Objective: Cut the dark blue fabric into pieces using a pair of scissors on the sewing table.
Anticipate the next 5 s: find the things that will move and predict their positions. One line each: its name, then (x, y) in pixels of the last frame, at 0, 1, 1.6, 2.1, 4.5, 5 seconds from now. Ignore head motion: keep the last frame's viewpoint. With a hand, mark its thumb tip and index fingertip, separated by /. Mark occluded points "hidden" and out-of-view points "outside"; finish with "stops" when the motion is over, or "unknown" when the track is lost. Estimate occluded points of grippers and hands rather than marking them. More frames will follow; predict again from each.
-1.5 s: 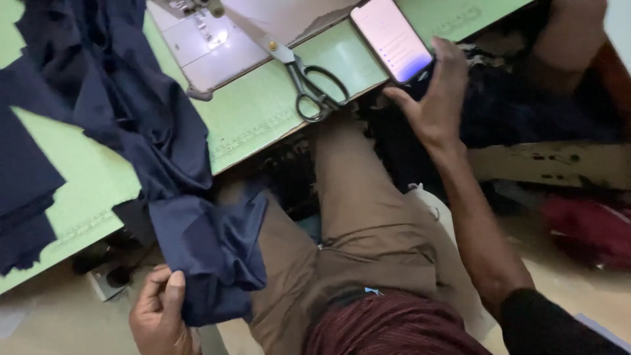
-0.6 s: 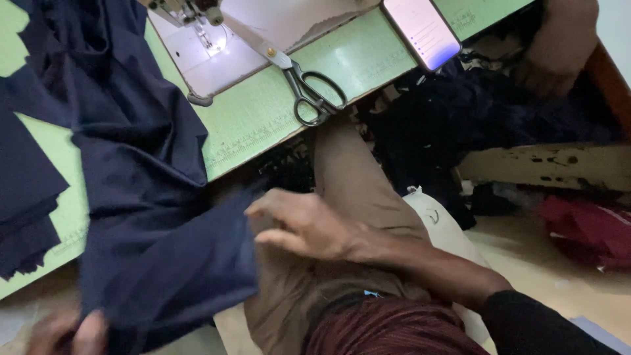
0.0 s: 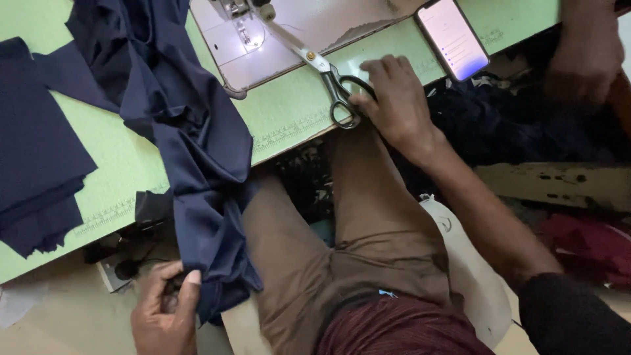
large black-handled scissors: (321, 65) (307, 112) (254, 262) (264, 245) hidden outside
long crumpled dark blue fabric: (187, 133) (173, 160) (155, 200) (134, 220) (138, 246) (162, 272)
left hand: (191, 275)/(188, 269) (180, 264)/(175, 263) (139, 285)/(129, 293) (114, 303)/(126, 313) (149, 348)/(157, 337) outside
right hand: (346, 98)/(364, 68) (319, 175)/(319, 169) (293, 291)/(313, 280) (305, 272)/(313, 256) unknown

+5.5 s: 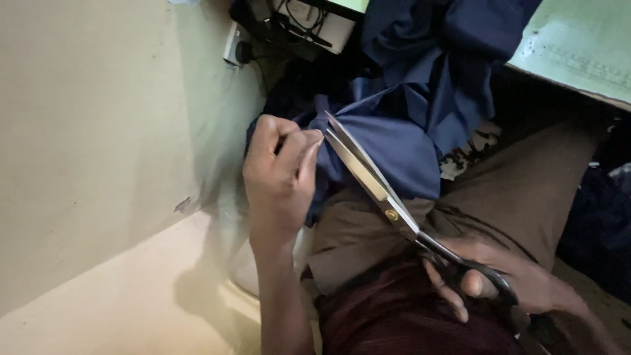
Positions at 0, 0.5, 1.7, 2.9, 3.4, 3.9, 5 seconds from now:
large black-handled scissors: (402, 217) (394, 216) (445, 211) (397, 216) (393, 210) (422, 204) (415, 216)
long crumpled dark blue fabric: (419, 94) (421, 84) (426, 74) (416, 97) (405, 101) (424, 91) (426, 94)
left hand: (309, 134)/(309, 141) (307, 128)/(309, 142) (315, 149)/(312, 148) (285, 139)/(299, 140) (281, 141)/(292, 141) (326, 139)/(322, 131) (343, 126)/(343, 136)
right hand: (465, 275)/(447, 298) (444, 288)/(428, 292) (456, 283)/(472, 289) (443, 283)/(435, 280) (424, 276)/(439, 273) (452, 272)/(462, 279) (451, 290)/(439, 285)

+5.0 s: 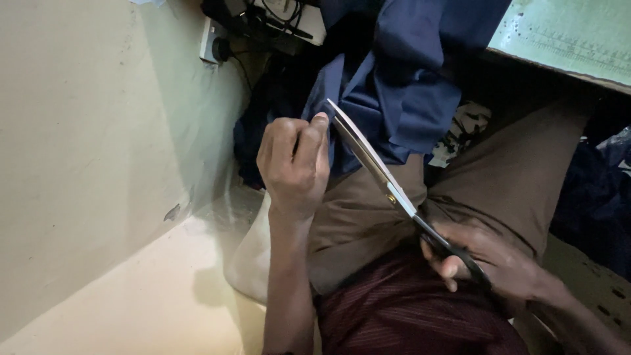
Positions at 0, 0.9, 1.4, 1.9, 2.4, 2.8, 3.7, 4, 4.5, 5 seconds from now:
large black-handled scissors: (400, 199) (586, 195) (513, 114) outside (383, 99) (393, 194) (370, 186) (436, 196) outside outside
long crumpled dark blue fabric: (399, 74) (401, 51) (410, 40) (381, 65) (386, 45) (380, 63) (373, 65) (381, 69) (403, 13) (396, 2)
left hand: (319, 113)/(320, 123) (318, 151)/(307, 145) (353, 174)/(350, 173) (359, 180)/(352, 178) (279, 143)/(282, 130) (271, 144)/(278, 129) (260, 137)/(267, 138) (271, 142)/(275, 137) (285, 153)/(280, 152) (296, 154)/(295, 149)
right hand: (438, 269)/(429, 265) (509, 270)/(487, 265) (472, 185)/(485, 175) (423, 13)/outside unknown

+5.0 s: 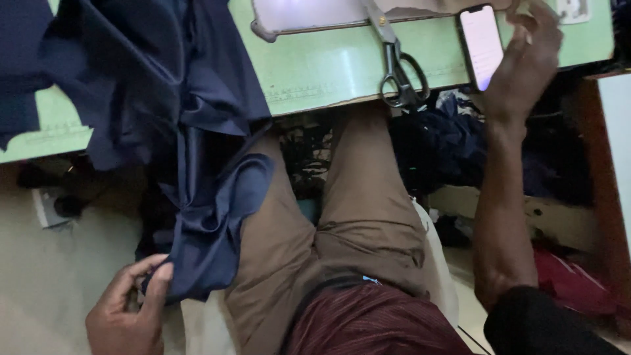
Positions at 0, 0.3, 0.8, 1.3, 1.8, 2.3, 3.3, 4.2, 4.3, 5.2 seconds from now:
large black-handled scissors: (386, 35) (386, 35) (386, 35) (386, 35) (352, 94) (244, 289) (258, 281) (242, 265) (252, 254) (301, 232)
long crumpled dark blue fabric: (182, 113) (184, 119) (190, 130) (177, 147) (182, 152) (179, 185) (173, 184) (171, 181) (166, 185) (184, 153)
left hand: (165, 272)/(166, 265) (164, 269)/(166, 269) (177, 277)/(174, 271) (172, 267)/(177, 266) (169, 261)/(175, 249) (137, 267)/(139, 268) (133, 270)/(133, 270) (124, 275)/(130, 276) (126, 277)/(131, 279) (164, 206)/(165, 198)
right hand: (514, 32)/(504, 19) (283, 224)/(280, 230) (193, 271)/(190, 268) (336, 43)/(342, 27) (369, 144)/(369, 138) (301, 317)/(316, 319) (316, 312)/(335, 307) (310, 283)/(315, 271) (320, 271)/(322, 258) (342, 276)/(349, 267)

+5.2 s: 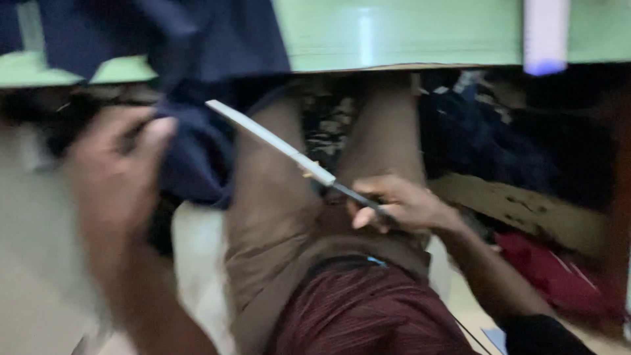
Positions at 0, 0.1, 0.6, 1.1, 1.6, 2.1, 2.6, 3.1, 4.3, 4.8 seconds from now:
large black-handled scissors: (317, 173) (324, 174) (345, 145) (309, 215) (296, 219) (302, 221) (325, 176) (350, 148) (287, 231) (286, 227)
long crumpled dark blue fabric: (197, 69) (194, 68) (214, 132) (226, 139) (217, 149) (207, 146) (209, 144) (160, 139) (196, 133) (201, 142)
left hand: (172, 126)/(173, 119) (161, 124)/(159, 110) (169, 227)/(160, 237) (184, 195)/(179, 187) (165, 196)/(169, 205) (161, 197)/(168, 201) (181, 174)/(175, 160) (133, 223)/(133, 209) (151, 228)/(145, 230) (134, 241)/(141, 249)
right hand: (354, 225)/(361, 219) (359, 227)/(365, 223) (374, 206)/(378, 207) (357, 261)/(363, 261) (344, 266)/(346, 266) (342, 272)/(357, 266) (367, 221)/(370, 235) (380, 200)/(374, 212) (335, 275)/(349, 266) (331, 273)/(331, 257)

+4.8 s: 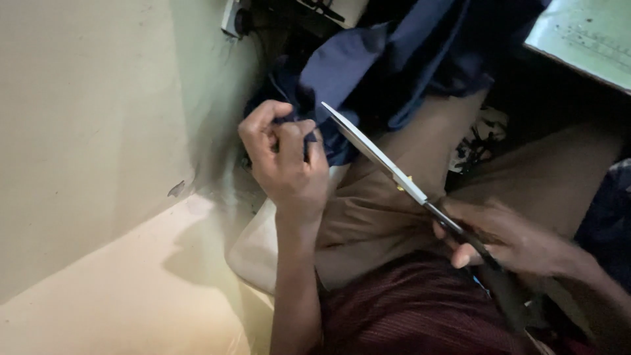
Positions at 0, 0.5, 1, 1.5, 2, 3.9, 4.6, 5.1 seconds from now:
large black-handled scissors: (411, 188) (398, 176) (440, 173) (431, 163) (428, 170) hidden hidden hidden
long crumpled dark blue fabric: (419, 54) (386, 66) (397, 47) (422, 29) (427, 30) (412, 88) (447, 83) (428, 111)
left hand: (291, 120)/(299, 131) (276, 111)/(282, 138) (308, 115)/(299, 104) (337, 75)/(337, 69) (333, 78)/(336, 86) (361, 305)/(355, 300) (332, 223)/(330, 218) (299, 205)/(299, 198)
right hand: (449, 260)/(440, 242) (443, 236)/(428, 218) (478, 231)/(485, 232) (478, 231)/(457, 236) (464, 242)/(462, 241) outside outside unknown

